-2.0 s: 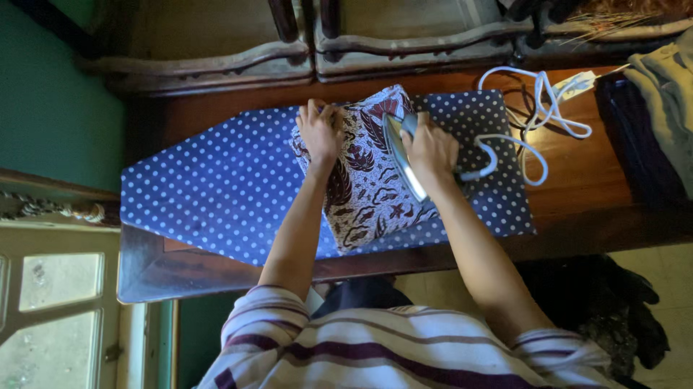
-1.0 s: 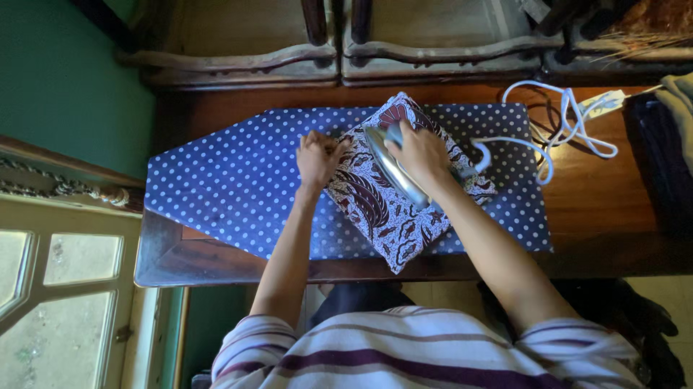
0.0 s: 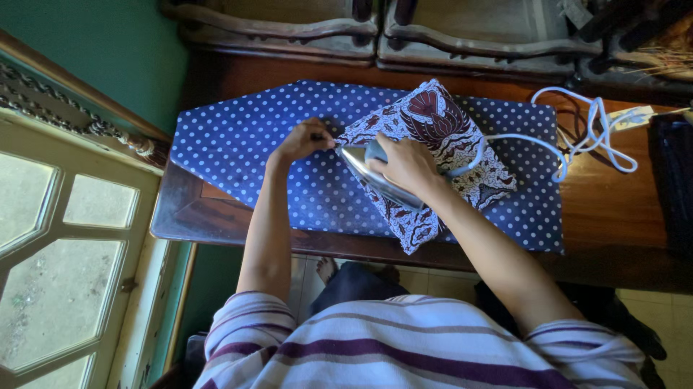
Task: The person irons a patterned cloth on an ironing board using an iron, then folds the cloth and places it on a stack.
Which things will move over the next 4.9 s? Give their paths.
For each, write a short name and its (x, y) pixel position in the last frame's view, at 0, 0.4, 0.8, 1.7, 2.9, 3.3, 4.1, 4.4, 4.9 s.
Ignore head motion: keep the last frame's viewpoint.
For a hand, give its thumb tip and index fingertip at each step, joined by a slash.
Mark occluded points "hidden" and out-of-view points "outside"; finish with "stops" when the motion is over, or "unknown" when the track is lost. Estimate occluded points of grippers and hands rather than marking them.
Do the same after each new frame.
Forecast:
gray electric iron: (388, 175) (418, 139) (429, 162) (460, 217) (529, 153) (538, 162) (538, 162) (538, 162) (502, 152)
maroon and white patterned cloth: (427, 165) (427, 165) (427, 165) (427, 165) (427, 165) (395, 160) (407, 142) (399, 145) (390, 158)
left hand: (333, 146)/(331, 140) (331, 146)/(331, 141) (334, 129)/(335, 113) (359, 133)/(368, 111) (348, 141)/(337, 116) (335, 142)/(323, 131) (351, 128)/(349, 114) (341, 152)/(329, 139) (330, 175)/(320, 175)
right hand: (371, 162)/(377, 137) (397, 124)/(412, 112) (416, 144)/(429, 132) (416, 211)/(426, 186) (505, 128)/(531, 121) (427, 143)/(449, 117) (430, 185)/(401, 179) (457, 164)/(454, 143) (488, 130)/(513, 117)

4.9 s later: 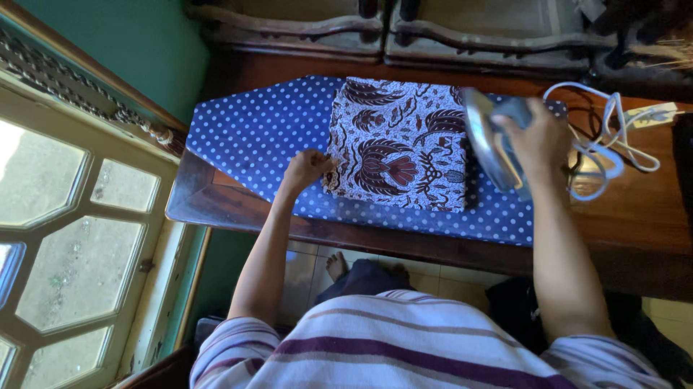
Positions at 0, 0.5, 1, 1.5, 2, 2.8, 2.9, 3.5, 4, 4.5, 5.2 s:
gray electric iron: (508, 143) (382, 102) (373, 151) (386, 180) (392, 176) (407, 104) (434, 104) (531, 148) (547, 152) stops
maroon and white patterned cloth: (397, 145) (397, 145) (397, 145) (397, 145) (397, 145) (397, 145) (397, 145) (397, 145) (395, 159) (417, 196) (667, 281)
left hand: (335, 163)/(325, 163) (331, 179)/(314, 159) (301, 146)/(300, 144) (295, 139)/(301, 138) (341, 123)/(342, 113) (340, 134)/(330, 115) (341, 134)/(331, 114) (344, 132)/(334, 114) (348, 130)/(340, 112) (370, 175)/(363, 149) (608, 243)/(629, 217)
right hand: (496, 121)/(522, 108) (361, 103)/(381, 75) (357, 152)/(379, 136) (366, 199)/(376, 182) (372, 183)/(390, 162) (383, 103)/(402, 82) (411, 99)/(434, 84) (510, 126)/(543, 117) (416, 130)/(436, 97) (476, 208)/(498, 186) outside

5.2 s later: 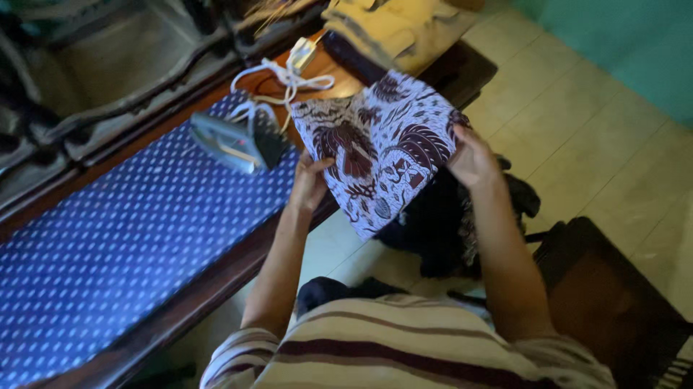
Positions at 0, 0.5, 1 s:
maroon and white patterned cloth: (379, 149) (445, 45) (448, 26)
left hand: (333, 162)/(327, 136) (393, 67)/(383, 34) (404, 45)/(401, 33)
right hand: (452, 130)/(442, 122) (508, 52)/(525, 23) (452, 66)/(472, 43)

